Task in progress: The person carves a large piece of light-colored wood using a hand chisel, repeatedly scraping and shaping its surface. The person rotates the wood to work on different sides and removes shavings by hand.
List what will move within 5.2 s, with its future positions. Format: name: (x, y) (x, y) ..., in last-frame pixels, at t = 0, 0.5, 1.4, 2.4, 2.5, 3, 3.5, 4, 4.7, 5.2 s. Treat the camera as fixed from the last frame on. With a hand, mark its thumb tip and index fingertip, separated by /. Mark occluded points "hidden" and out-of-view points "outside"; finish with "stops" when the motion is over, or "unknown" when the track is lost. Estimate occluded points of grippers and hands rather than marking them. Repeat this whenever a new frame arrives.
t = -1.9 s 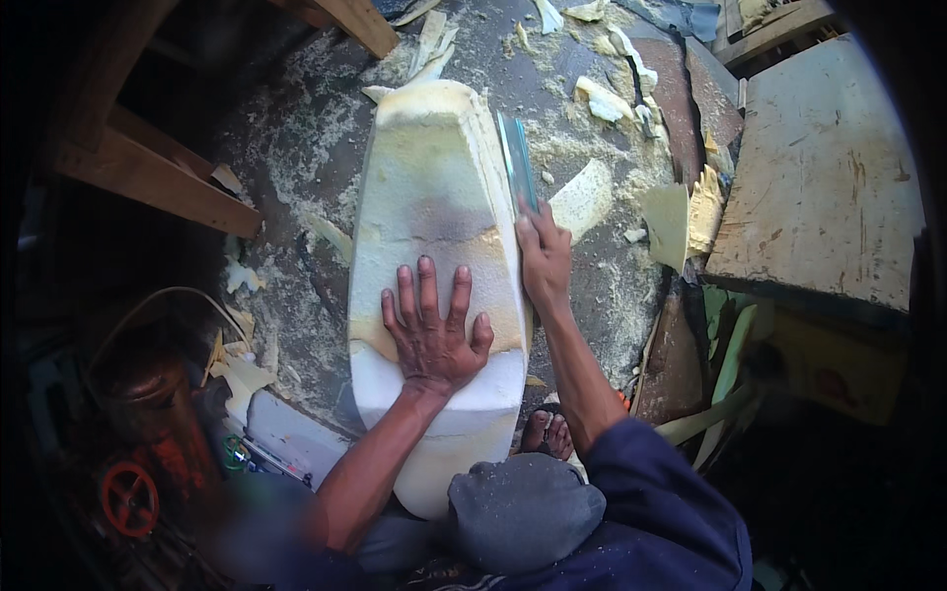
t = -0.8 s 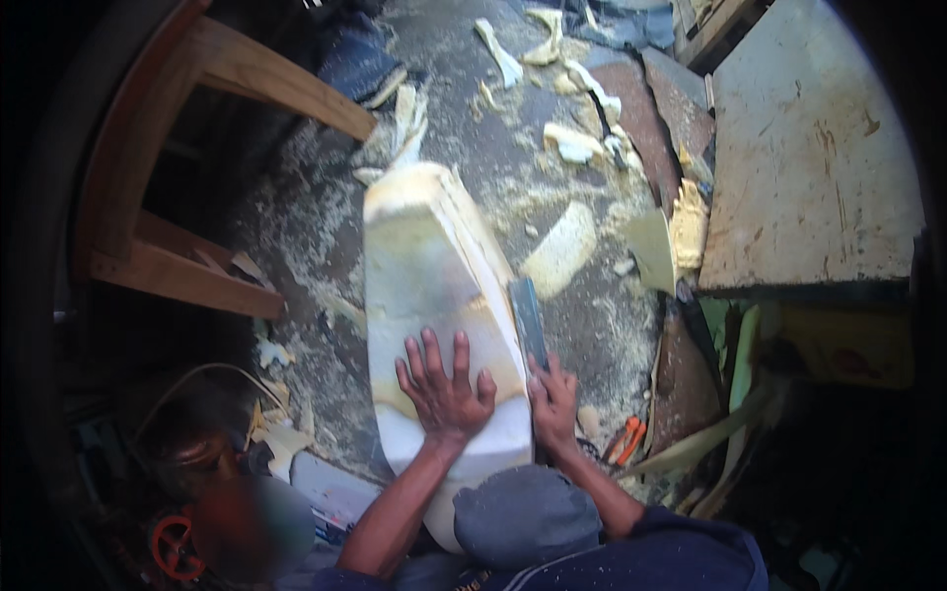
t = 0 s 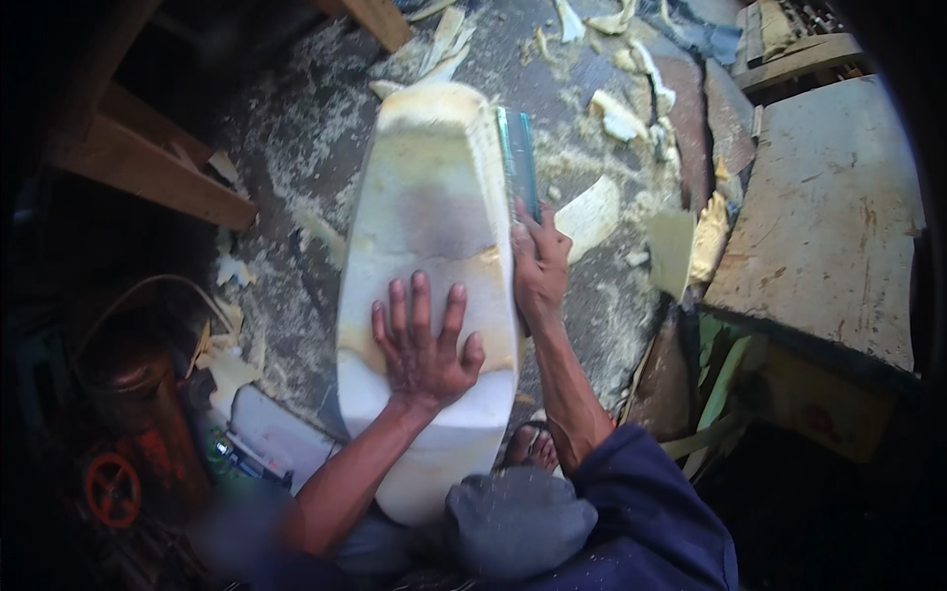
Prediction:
large pale carved foam seat: (432, 281) (429, 274) (430, 272) (449, 310) (441, 319) (407, 303) (400, 382) (381, 340) (375, 301) (355, 283)
flat shiny metal rasp: (522, 174) (536, 263) (525, 262) (645, 135) (618, 329) (595, 349) (410, 322) (465, 270) (400, 353) (370, 347)
left hand: (472, 338)/(457, 286) (473, 336)/(459, 287) (464, 334)/(448, 286) (464, 279)/(453, 231) (496, 205)/(482, 150) (504, 385)/(492, 373) (502, 480)/(461, 478) (480, 487)/(470, 484) (469, 487)/(460, 485) (469, 484)/(459, 481)
right hand: (521, 263)/(521, 235) (524, 284)/(526, 259) (512, 291)/(507, 267) (625, 184)/(621, 148) (636, 326)/(622, 304) (570, 408)/(589, 363) (515, 328)/(455, 331) (540, 279)/(488, 270) (525, 253)/(466, 261) (492, 241)/(451, 202)

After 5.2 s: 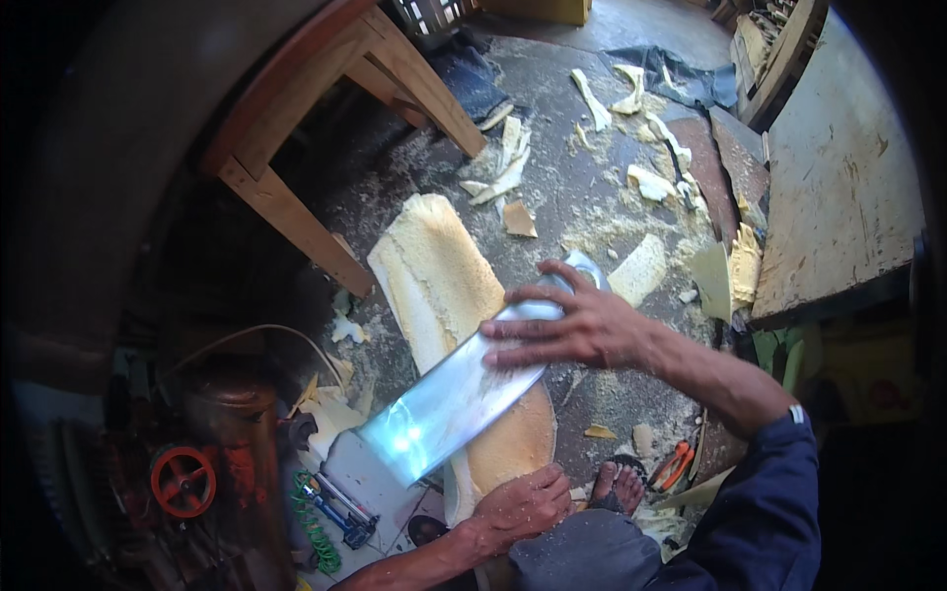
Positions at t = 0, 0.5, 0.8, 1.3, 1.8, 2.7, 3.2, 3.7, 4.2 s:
large pale carved foam seat: (465, 328) (460, 322) (464, 353) (460, 334) (462, 324) (462, 353) (453, 354) (450, 353) (452, 362)
flat shiny metal rasp: (476, 375) (465, 378) (467, 360) (480, 383) (471, 374) (503, 264) (504, 258) (489, 228) (464, 207)
left hand: (558, 501)/(549, 498) (554, 500)/(551, 497) (544, 499)/(546, 491) (532, 496)/(541, 493) (544, 498)/(546, 490) (537, 493)/(542, 491) (535, 495)/(540, 490) (518, 495)/(540, 482) (513, 498)/(543, 484)
right hand: (567, 287)/(535, 260) (543, 302)/(513, 288) (536, 312)/(498, 318) (559, 289)/(521, 267) (552, 307)/(521, 279) (556, 264)/(524, 253) (543, 276)/(513, 263) (529, 236)/(497, 225) (513, 216)/(474, 202)

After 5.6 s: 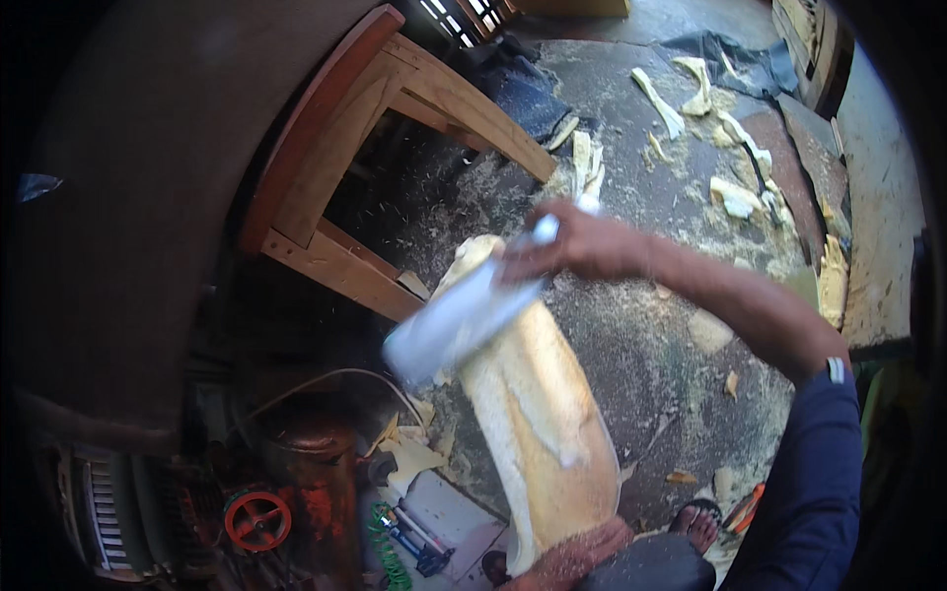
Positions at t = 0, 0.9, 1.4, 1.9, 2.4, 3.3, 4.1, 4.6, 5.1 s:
large pale carved foam seat: (533, 396) (529, 394) (528, 389) (525, 397) (525, 398) (516, 396) (526, 402) (507, 391) (534, 403)
flat shiny metal rasp: (481, 303) (495, 308) (491, 296) (486, 327) (480, 333) (530, 211) (481, 349) (525, 252) (633, 234)
left hand: (605, 552)/(631, 526) (612, 534)/(618, 532) (587, 544)/(607, 529) (575, 543)/(613, 525) (607, 550)/(616, 541) (611, 539)/(624, 517) (591, 536)/(613, 506) (588, 522)/(623, 501) (497, 523)/(537, 469)
right hand: (545, 252)/(501, 268) (574, 262)/(527, 257) (563, 239)/(514, 247) (566, 241)/(523, 227) (562, 237)/(515, 244) (578, 210)/(534, 208) (578, 238)/(534, 228) (594, 238)/(548, 236) (707, 327)/(673, 280)

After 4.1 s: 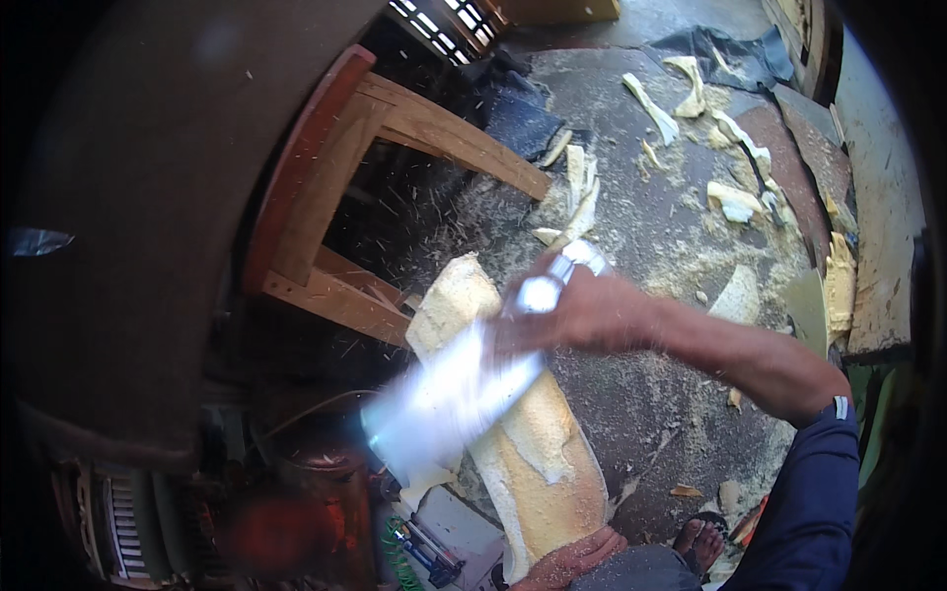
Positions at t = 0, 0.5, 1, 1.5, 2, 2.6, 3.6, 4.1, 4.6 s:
large pale carved foam seat: (525, 421) (506, 411) (527, 425) (590, 476) (600, 486) (604, 518) (597, 519) (600, 525) (616, 511)
flat shiny metal rasp: (476, 372) (516, 276) (620, 254) (713, 360) (745, 345) (655, 448) (693, 402) (712, 401) (767, 378)
left hand: (587, 552)/(614, 521) (588, 537)/(618, 519) (495, 538)/(529, 488) (513, 542)/(565, 520) (534, 553)/(581, 533) (550, 564)/(601, 554) (563, 577)/(589, 567) (571, 580)/(600, 571) (570, 577)/(597, 569)
right hand: (569, 259)/(523, 253) (585, 258)/(536, 259) (703, 343)/(662, 299) (726, 414)/(701, 387) (767, 389)/(745, 357) (748, 436)/(720, 418) (773, 418)/(759, 380) (768, 436)/(745, 394) (762, 452)/(740, 412)

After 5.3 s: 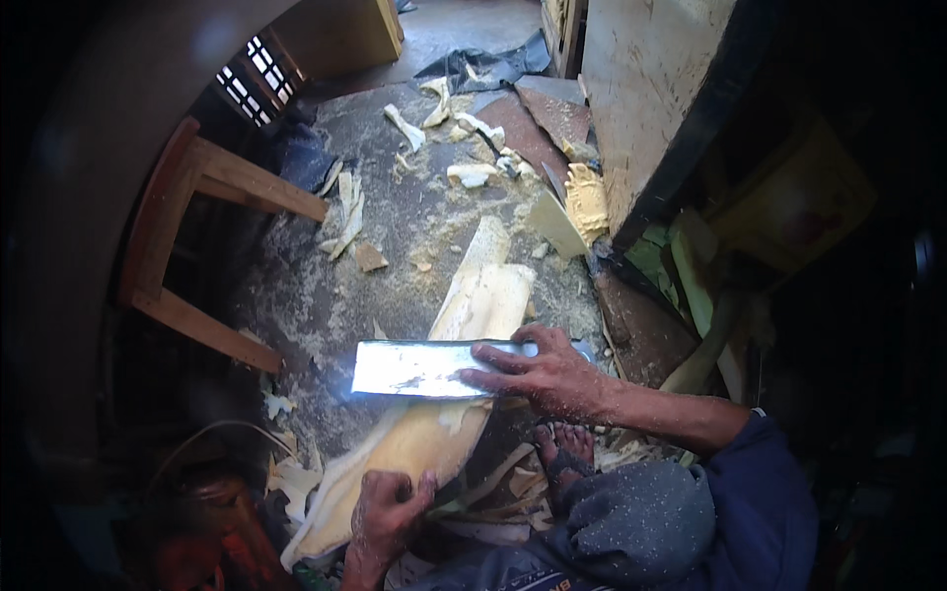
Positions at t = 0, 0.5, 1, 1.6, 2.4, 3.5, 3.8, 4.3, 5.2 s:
large pale carved foam seat: (436, 417) (436, 414) (447, 420) (453, 437) (440, 448) (445, 443) (455, 446) (438, 437) (450, 451)
flat shiny metal rasp: (459, 369) (480, 341) (509, 275) (500, 373) (463, 402) (506, 354) (489, 376) (588, 364) (583, 346)
left hand: (419, 500)/(438, 480) (418, 511)/(432, 501) (427, 535)/(440, 530) (435, 539)/(445, 542) (432, 537)/(447, 523) (440, 541)/(464, 515) (455, 535)/(480, 506) (454, 527)/(472, 497) (467, 523)/(480, 503)
right hand: (531, 339)/(481, 341) (550, 316)/(509, 309) (573, 293)/(532, 280) (598, 300)/(555, 286) (552, 366)/(514, 359) (561, 385)/(526, 374) (569, 403)/(534, 398) (610, 405)/(588, 383) (427, 377)/(410, 334)

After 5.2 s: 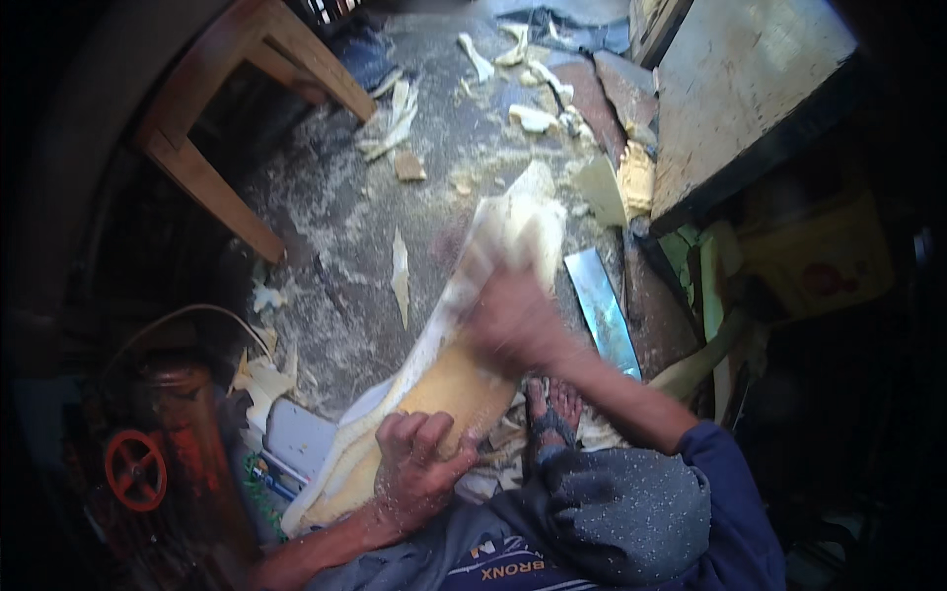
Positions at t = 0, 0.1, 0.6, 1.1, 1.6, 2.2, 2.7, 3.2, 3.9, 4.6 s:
large pale carved foam seat: (456, 377) (449, 363) (362, 293) (360, 276) (380, 312) (405, 324) (404, 291) (431, 182) (418, 258) (386, 351)
flat shiny metal rasp: (602, 313) (602, 313) (602, 313) (602, 313) (602, 313) (602, 313) (602, 313) (602, 313) (602, 313) (575, 268)
left hand: (454, 460)/(476, 441) (441, 455)/(457, 430) (287, 365)/(297, 297) (257, 375)/(237, 356) (303, 456)/(321, 468) (343, 474)/(369, 480) (391, 435)/(402, 438) (365, 258)/(414, 266) (368, 404)/(382, 393) (280, 456)/(266, 448)
right hand: (460, 289)/(450, 242) (477, 280)/(466, 240) (563, 272)/(565, 247) (550, 273)/(546, 253) (383, 305)/(364, 278) (483, 424)/(482, 413) (443, 256)/(458, 224) (548, 239)/(524, 238) (581, 337)/(604, 290) (585, 303)/(601, 276)

